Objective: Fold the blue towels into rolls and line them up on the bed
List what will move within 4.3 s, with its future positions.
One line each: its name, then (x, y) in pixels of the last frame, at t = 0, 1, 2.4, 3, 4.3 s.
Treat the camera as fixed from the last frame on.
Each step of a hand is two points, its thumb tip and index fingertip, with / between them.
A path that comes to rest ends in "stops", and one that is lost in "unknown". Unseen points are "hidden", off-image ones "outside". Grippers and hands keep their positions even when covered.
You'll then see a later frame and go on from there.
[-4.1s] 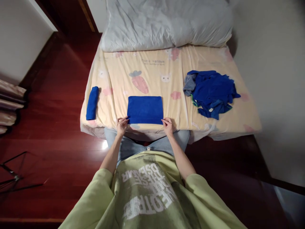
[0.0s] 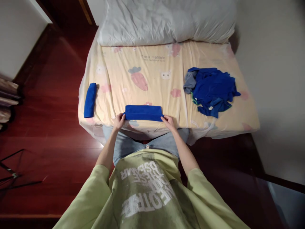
blue towel: (144, 113) (144, 113) (143, 110) (145, 110) (95, 103)
left hand: (125, 114)/(125, 116) (126, 117)/(128, 116) (127, 107)/(126, 107) (130, 111)/(131, 108) (98, 120)/(102, 116)
right hand: (161, 117)/(163, 120) (161, 119)/(158, 116) (160, 111)/(160, 112) (161, 115)/(160, 112) (97, 89)/(97, 89)

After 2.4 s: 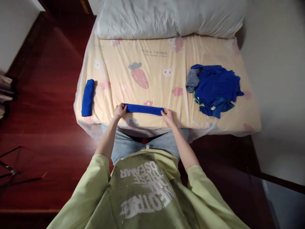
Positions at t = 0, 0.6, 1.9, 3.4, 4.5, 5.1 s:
blue towel: (143, 109) (145, 109) (93, 101) stops
blue towel with white tag: hidden hidden hidden hidden (224, 85) (176, 124)
left hand: (126, 106)/(126, 105) (129, 109)/(131, 107) (96, 119)/(100, 114) (151, 112)/(150, 115) (151, 113)/(151, 115) (148, 136)/(144, 127)
right hand: (161, 110)/(161, 111) (161, 115)/(160, 111) (95, 85)/(94, 86) (194, 114)/(195, 113) (238, 92)/(235, 94) (155, 133)/(153, 130)

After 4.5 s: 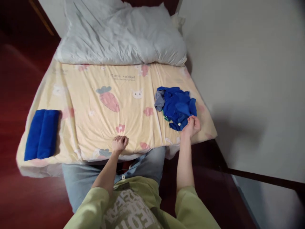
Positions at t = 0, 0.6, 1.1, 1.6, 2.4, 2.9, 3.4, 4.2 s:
blue towel with white tag: (182, 109) (145, 155) (118, 174) (120, 176) (76, 193) (71, 194) (112, 174) (115, 171)
left hand: (126, 138)/(126, 140) (120, 172)/(115, 161) (100, 182)/(100, 178) (86, 193)/(94, 191) unknown
right hand: (193, 115)/(191, 116) (123, 173)/(121, 168) (111, 196)/(103, 205) (119, 182)/(118, 182) (116, 189)/(110, 189) (147, 160)/(143, 157) (172, 155)/(169, 151) (180, 148)/(183, 147)

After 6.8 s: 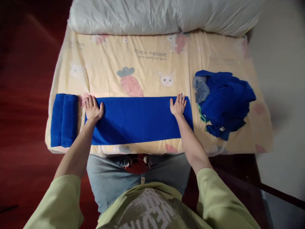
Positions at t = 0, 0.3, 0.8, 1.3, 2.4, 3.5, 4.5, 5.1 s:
blue towel with white tag: (138, 120) (139, 120) (139, 121) (139, 122) (139, 122) (140, 121) (123, 127) (84, 129)
left hand: (103, 103)/(94, 95) (112, 117)/(106, 106) (103, 134)/(94, 124) (94, 146)/(82, 140) (96, 174)/(95, 169) (144, 142)/(142, 147) (51, 134)/(52, 127) unknown
right hand: (172, 99)/(178, 94) (164, 113)/(170, 105) (176, 126)/(181, 119) (185, 134)/(193, 129) (195, 131)/(196, 125) (136, 100)/(139, 98) (154, 58)/(159, 58) unknown

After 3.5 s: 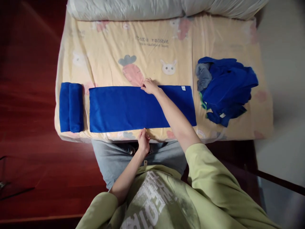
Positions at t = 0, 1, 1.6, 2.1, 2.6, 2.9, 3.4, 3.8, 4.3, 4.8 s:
blue towel with white tag: (142, 109) (128, 104) (107, 70) (166, 160) (156, 97) (147, 97) (143, 115) (142, 117) (142, 118) (142, 116)
left hand: (146, 127)/(144, 133) (66, 107)/(65, 104) unknown
right hand: (138, 88)/(141, 87) (156, 36)/(161, 37) unknown

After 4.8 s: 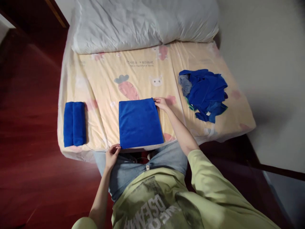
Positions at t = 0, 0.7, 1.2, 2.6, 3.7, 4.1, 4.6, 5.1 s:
blue towel with white tag: (140, 123) (140, 123) (140, 124) (142, 126) (141, 123) (140, 127) (150, 156) (143, 127)
left hand: (121, 147)/(120, 145) (121, 147)/(121, 145) (121, 147)/(120, 145) (115, 137)/(115, 137) (122, 102)/(119, 103) (109, 108)/(106, 104) (64, 159)/(70, 140) (112, 104)/(108, 104)
right hand: (153, 104)/(154, 100) (160, 119)/(160, 120) (163, 141)/(162, 140) (166, 131)/(165, 130) (158, 99)/(158, 101) (170, 102)/(168, 103) (220, 133)/(214, 125) (167, 98)/(170, 96)

